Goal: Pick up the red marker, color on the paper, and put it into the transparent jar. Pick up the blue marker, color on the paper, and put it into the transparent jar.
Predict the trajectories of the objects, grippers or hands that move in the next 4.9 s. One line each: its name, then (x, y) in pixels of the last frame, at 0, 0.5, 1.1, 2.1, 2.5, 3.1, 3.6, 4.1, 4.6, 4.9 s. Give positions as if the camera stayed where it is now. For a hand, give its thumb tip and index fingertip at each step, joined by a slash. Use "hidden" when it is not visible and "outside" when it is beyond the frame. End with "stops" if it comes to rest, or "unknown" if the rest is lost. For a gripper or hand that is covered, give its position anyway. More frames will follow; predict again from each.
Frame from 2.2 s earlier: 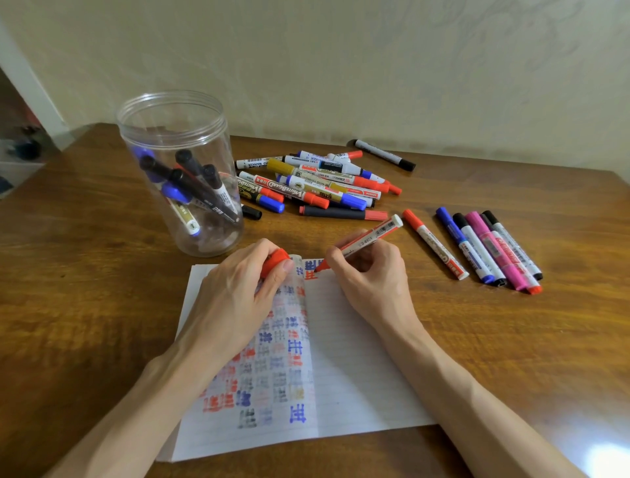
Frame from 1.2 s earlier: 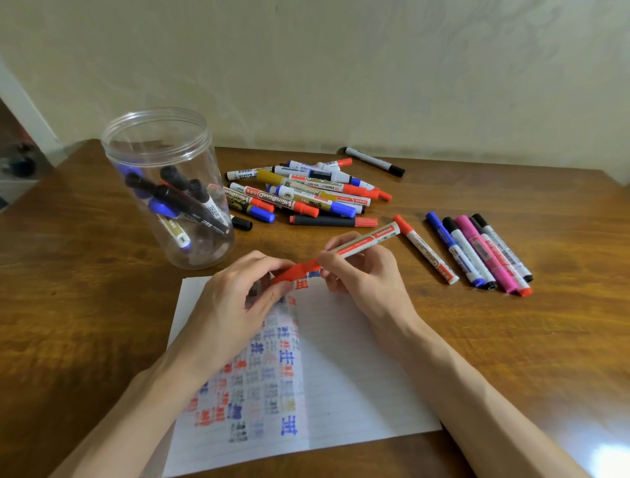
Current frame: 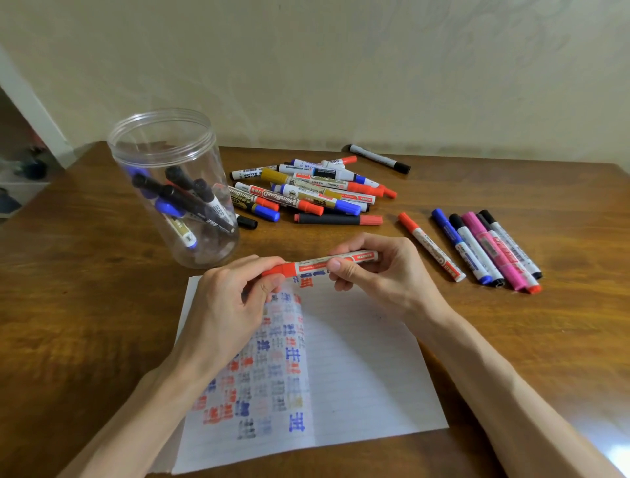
white marker with red label: (323, 264) (262, 228) outside (183, 151) (203, 184) stops
bright red marker cap: (281, 270) (226, 203) outside (157, 123) (184, 165) stops
blue marker with white and gold barrel: (318, 198) (318, 198) (318, 198) (318, 198) (318, 198) (318, 198) (318, 198) (315, 200) (378, 240) (372, 240)
blue marker cap: (348, 208) (348, 208) (348, 208) (348, 208) (348, 208) (348, 208) (348, 208) (338, 228) (337, 255) (327, 255)
left hand: (281, 277)/(288, 253) (234, 214)/(241, 207) outside (177, 116)/(184, 102) (320, 225)/(327, 199) (291, 236)/(302, 225) (286, 236)/(297, 221) (321, 235)/(312, 206) (337, 263)/(342, 234) (337, 263)/(336, 236)
right hand: (333, 264)/(334, 262) (311, 284)/(314, 262) (275, 329)/(274, 304) (282, 325)/(278, 300) (303, 296)/(302, 276) (329, 251)/(339, 225) (342, 209)/(348, 193) (334, 230)/(337, 226) (358, 231)/(355, 250) (356, 230)/(349, 254)

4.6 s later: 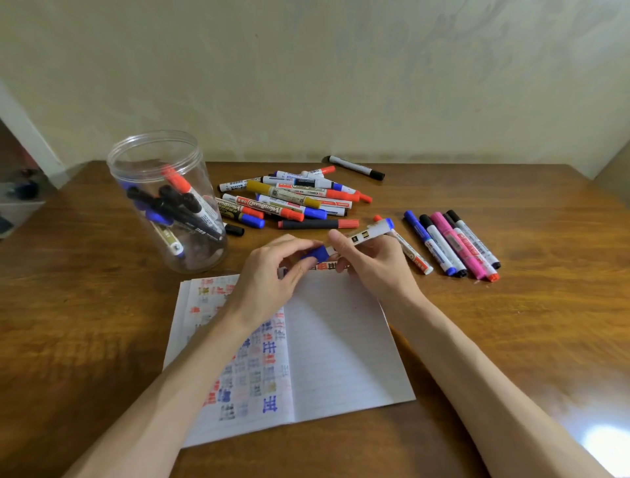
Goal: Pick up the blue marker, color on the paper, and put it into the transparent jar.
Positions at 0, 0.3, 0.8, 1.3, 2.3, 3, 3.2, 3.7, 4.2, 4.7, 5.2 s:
blue marker with white and gold barrel: (351, 239) (345, 239) (352, 239) (432, 210) (335, 246) (333, 249) (336, 248) stops
blue marker cap: (316, 254) (307, 254) (315, 257) (263, 244) (270, 240) stops
left hand: (316, 261)/(320, 236) (315, 261)/(314, 238) (314, 256)/(324, 264) (263, 233)/(278, 257) (283, 240)/(282, 228) stops
right hand: (333, 231)/(331, 249) (330, 230)/(325, 252) (328, 236)/(327, 261) (412, 199)/(405, 225) (312, 254)/(314, 264) (308, 257)/(312, 267) (313, 256)/(317, 265) (315, 259)/(317, 266) (309, 254)/(313, 263) (311, 256)/(313, 266) (316, 257)/(318, 269)

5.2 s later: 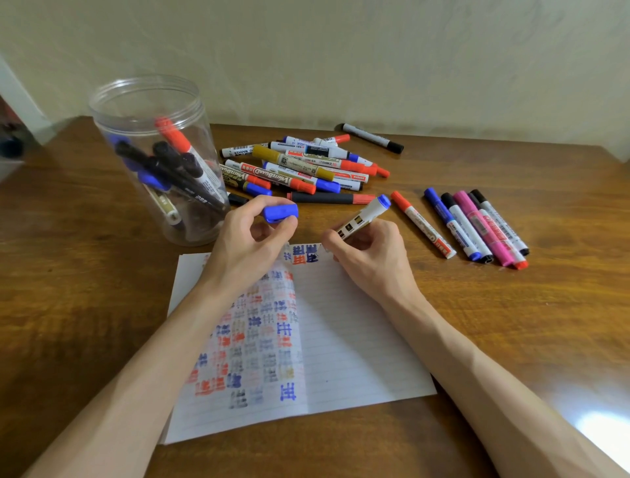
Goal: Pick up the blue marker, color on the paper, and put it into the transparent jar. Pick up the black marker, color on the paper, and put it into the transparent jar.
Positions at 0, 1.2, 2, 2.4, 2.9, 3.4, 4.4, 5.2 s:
blue marker with white and gold barrel: (355, 224) (382, 211) (345, 232) (354, 245) (348, 239) (258, 176) (159, 185) (159, 185)
blue marker cap: (281, 212) (306, 229) (305, 230) (317, 241) (309, 233) (245, 116) (157, 110) (157, 110)
left hand: (293, 216)/(294, 200) (312, 242)/(314, 217) (312, 240)/(316, 221) (321, 252)/(328, 232) (318, 246)/(321, 225) (254, 141)/(251, 128) (167, 80)/(160, 58) (308, 209)/(309, 178)
right hand: (329, 234)/(331, 247) (351, 210)/(354, 219) (395, 177)/(356, 206) (340, 224)/(351, 241) (338, 219)/(346, 238) (302, 253)/(314, 203) (273, 295)/(268, 270) (303, 256)/(299, 243)

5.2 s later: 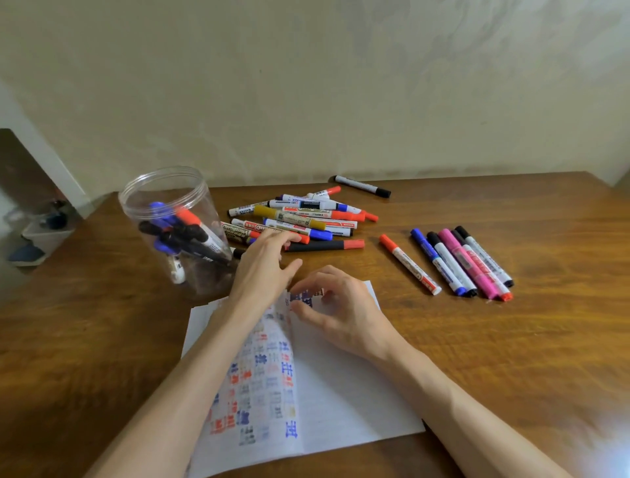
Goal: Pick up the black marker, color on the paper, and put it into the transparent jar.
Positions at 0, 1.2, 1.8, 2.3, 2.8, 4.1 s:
black marker with red ends: (324, 245) (340, 258) (350, 259) (404, 242) (352, 265) (347, 270)
dull red marker cap: (354, 244) hidden (310, 279) (296, 272) (287, 271) (285, 271)
left hand: (301, 258)/(301, 230) (336, 261)/(330, 259) (313, 284)/(318, 274) (291, 272)/(301, 277) (292, 271)/(294, 266) (293, 273)/(295, 265)
right hand: (295, 303)/(292, 290) (335, 276)/(330, 251) (326, 260)/(326, 272) (380, 237)/(376, 251) (328, 268)/(330, 276) (322, 276)/(326, 283)

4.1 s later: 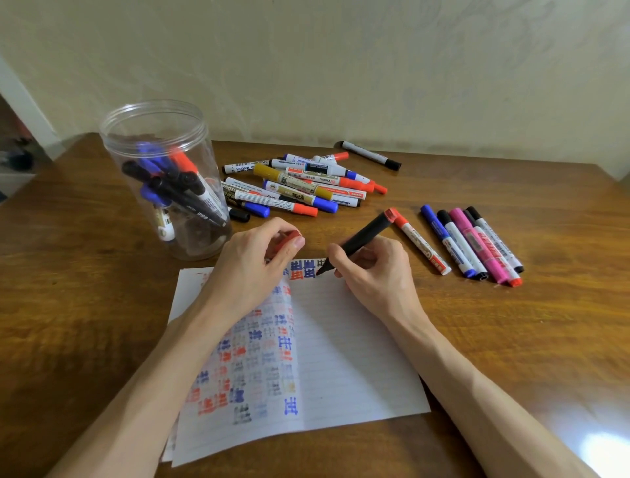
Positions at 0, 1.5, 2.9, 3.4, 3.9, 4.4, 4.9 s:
black marker with red ends: (358, 241) (362, 240) (376, 231) (348, 240) (343, 254) (346, 257) (347, 249)
dull red marker cap: (290, 238) (291, 240) (300, 246) (301, 246) (303, 249) (307, 252) (309, 242)
left hand: (301, 239)/(301, 231) (302, 240)/(300, 233) (304, 259)/(305, 238) (309, 257)/(309, 239) (313, 259)/(313, 242) (314, 259)/(318, 242) (318, 247)/(320, 239)
right hand: (331, 246)/(335, 253) (336, 241)/(340, 252) (350, 230)/(350, 234) (337, 234)/(335, 234) (343, 264)/(346, 250) (340, 265)/(349, 252) (342, 256)/(350, 242)

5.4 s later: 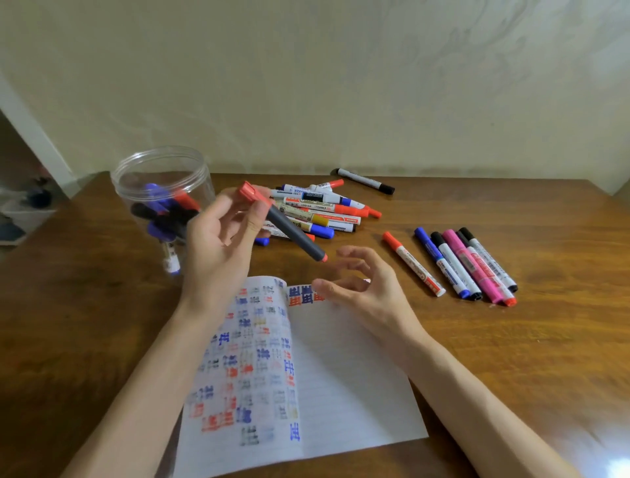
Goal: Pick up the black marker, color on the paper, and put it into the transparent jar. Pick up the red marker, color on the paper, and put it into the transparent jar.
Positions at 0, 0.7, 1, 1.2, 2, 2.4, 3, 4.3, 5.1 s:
black marker with red ends: (285, 224) (121, 91) (165, 153) (179, 167) (197, 190) (205, 203) (216, 223) stops
dull red marker cap: (254, 195) outside (112, 98) (136, 123) (172, 158) (200, 206) stops
white marker with red cap: (279, 233) (279, 233) (279, 233) (279, 233) (279, 233) (279, 233) (279, 233) (339, 252) (359, 257)
left hand: (261, 198)/(266, 190) (72, 42)/(76, 24) (153, 128)/(138, 95) (171, 143)/(153, 106) (181, 150)/(177, 150) (206, 172)/(194, 178) (288, 240)/(292, 214) (320, 256)/(307, 252) (327, 272)/(332, 280)
right hand: (314, 287)/(331, 257) (268, 343)/(269, 320) (269, 343)/(270, 322) (269, 344)/(270, 321) (270, 342)/(270, 322) (269, 339)/(271, 320) (274, 334)/(277, 313) (349, 248)/(342, 254) (343, 258)/(342, 258)

